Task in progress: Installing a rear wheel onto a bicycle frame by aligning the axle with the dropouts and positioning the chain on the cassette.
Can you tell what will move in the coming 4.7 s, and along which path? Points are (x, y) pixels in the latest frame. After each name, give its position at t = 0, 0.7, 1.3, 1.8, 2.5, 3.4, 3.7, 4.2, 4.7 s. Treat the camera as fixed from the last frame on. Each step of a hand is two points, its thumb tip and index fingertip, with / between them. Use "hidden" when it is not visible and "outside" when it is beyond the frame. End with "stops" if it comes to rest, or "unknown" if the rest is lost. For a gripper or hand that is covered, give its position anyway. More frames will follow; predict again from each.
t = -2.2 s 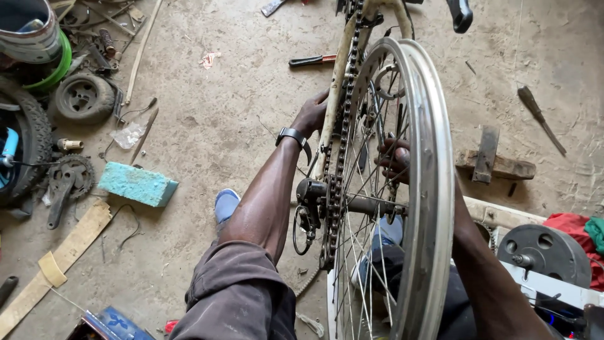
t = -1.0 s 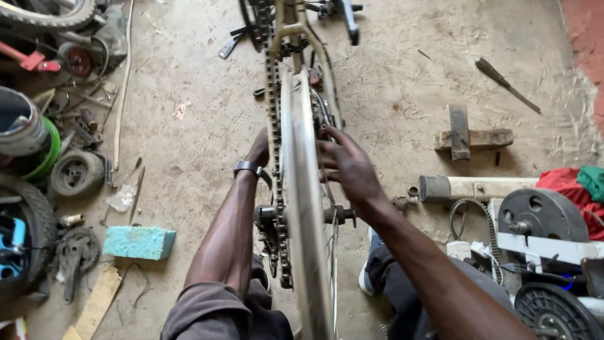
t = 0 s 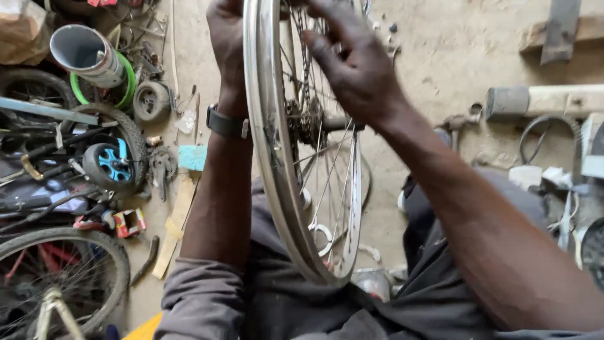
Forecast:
silver spoked bicycle rear wheel: (302, 127) (312, 104) (306, 130) (294, 121) (306, 120) (295, 119) (299, 120) (289, 114) (293, 113)
ring-shaped metal spoke wrench: (320, 239) (332, 214) (349, 129) outside outside outside outside outside outside
left hand: (276, 17)/(280, 6) (291, 19)/(293, 1) (280, 5)/outside outside outside outside/(260, 0) outside outside/(259, 10) outside
right hand: (307, 33)/outside (332, 230)/(330, 216) (357, 156)/(359, 157) outside outside outside outside outside outside

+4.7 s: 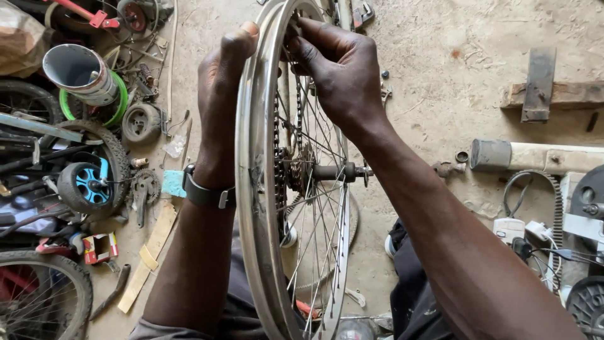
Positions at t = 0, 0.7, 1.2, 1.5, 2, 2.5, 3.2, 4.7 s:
silver spoked bicycle rear wheel: (293, 173) (294, 168) (294, 171) (299, 170) (302, 172) (308, 166) (306, 173) (324, 184)
ring-shaped metal spoke wrench: (293, 33) (292, 30) (291, 40) (298, 36) (293, 49) (294, 50) hidden hidden
left hand: (232, 47)/(276, 59) (238, 36)/(258, 66) (237, 50)/(253, 80) (244, 45)/(278, 29) (253, 63)/(276, 41) (252, 65)/(277, 33) (266, 53)/(278, 9) (277, 58)/(286, 49)
right hand: (289, 44)/(285, 25) (287, 37)/(292, 16) (282, 44)/(278, 23) (283, 42)/(279, 23) (292, 53)/(277, 29) (294, 44)/(274, 25) (323, 26)/(310, 58) (298, 94)/(305, 89)

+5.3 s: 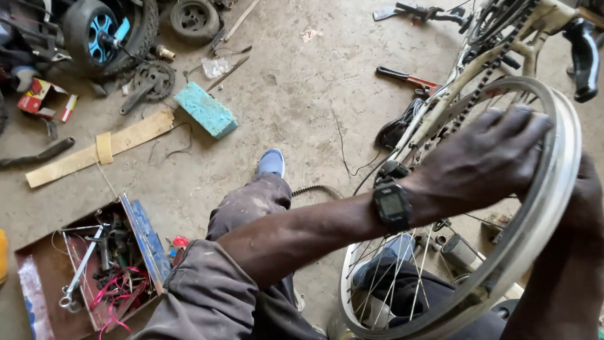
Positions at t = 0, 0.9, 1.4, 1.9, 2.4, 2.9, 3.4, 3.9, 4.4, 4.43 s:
silver spoked bicycle rear wheel: (462, 217) (467, 216) (511, 224) (517, 220) (527, 215) (556, 219) (548, 218) (554, 219) (545, 217) (542, 217)
ring-shaped metal spoke wrench: hidden hidden (542, 126) (531, 118) (562, 142) (571, 150) (558, 148) (560, 152) stops
left hand: (529, 146)/(533, 131) (555, 176)/(568, 122) (556, 162)/(578, 116) (569, 157)/(579, 120) (583, 162)/(563, 131) outside/(588, 132) outside/(582, 140) outside/(559, 143) outside/(573, 136) outside/(573, 135)
right hand: (433, 153)/(431, 133) (512, 128)/(527, 106) (557, 128)/(535, 119) (543, 117)/(526, 121) (580, 146)/(561, 146) (577, 152)/(582, 142) (561, 151)/(570, 140) (581, 152)/(559, 141) (575, 153)/(567, 143) (572, 153)/(568, 140)

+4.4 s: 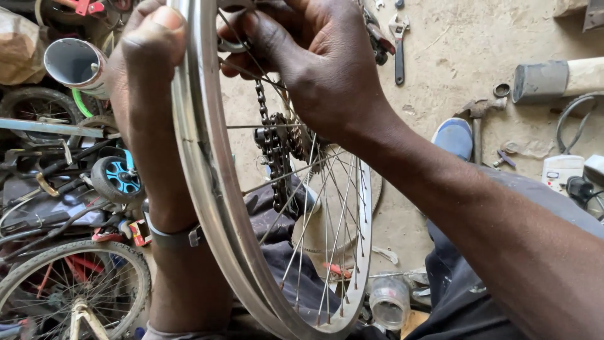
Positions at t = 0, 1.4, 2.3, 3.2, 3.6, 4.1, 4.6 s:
silver spoked bicycle rear wheel: (276, 142) (281, 144) (289, 145) (297, 148) (286, 166) (289, 190) (310, 191)
ring-shaped metal spoke wrench: (234, 30) (245, 33) (261, 35) (265, 27) hidden hidden hidden
left hand: (165, 34)/(208, 11) (170, 38)/(213, 29) (197, 57)/(228, 15) (193, 76)/(240, 16) (222, 66)/(260, 37) (220, 74)/(282, 57) (244, 70)/(299, 82)
right hand: (244, 22)/(230, 11) (244, 17)/(231, 18) (237, 72)/(215, 9) (236, 45)/(268, 42) (248, 79)/(271, 79) (197, 117)/(254, 28) (262, 93)/(281, 27)

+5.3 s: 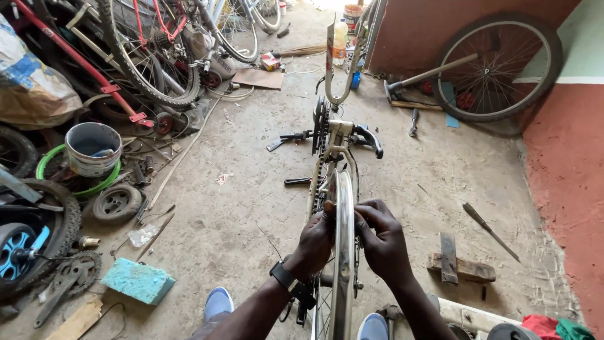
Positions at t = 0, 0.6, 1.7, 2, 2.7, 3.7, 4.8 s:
silver spoked bicycle rear wheel: (340, 276) (338, 276) (341, 279) (341, 271) (339, 249) (347, 238) (339, 264)
left hand: (327, 206)/(346, 225) (337, 200)/(338, 233) (367, 244)/(339, 196) (370, 228)/(343, 199) (336, 197)/(333, 190) (333, 197)/(327, 192) (331, 221)/(333, 217)
right hand: (354, 216)/(347, 211) (340, 232)/(333, 216) (333, 214)/(336, 212) (341, 214)/(342, 196) (353, 196)/(343, 205) (345, 193)/(345, 194) (345, 227)/(334, 209)

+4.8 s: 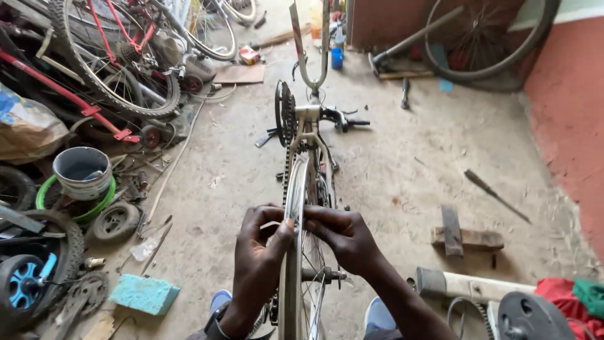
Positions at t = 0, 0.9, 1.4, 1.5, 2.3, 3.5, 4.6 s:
silver spoked bicycle rear wheel: (300, 269) (297, 274) (294, 274) (294, 275) (294, 271) (306, 275) (316, 274)
left hand: (288, 225)/(291, 220) (290, 252)/(290, 224) (290, 255)/(290, 229) (289, 253)/(289, 226) (290, 256)/(291, 227) (300, 237)/(296, 204) (303, 236)/(301, 204)
right hand: (309, 227)/(297, 209) (318, 230)/(303, 235) (319, 236)/(302, 240) (312, 236)/(297, 240) (304, 252)/(297, 233) (311, 234)/(309, 218) (319, 236)/(314, 226)

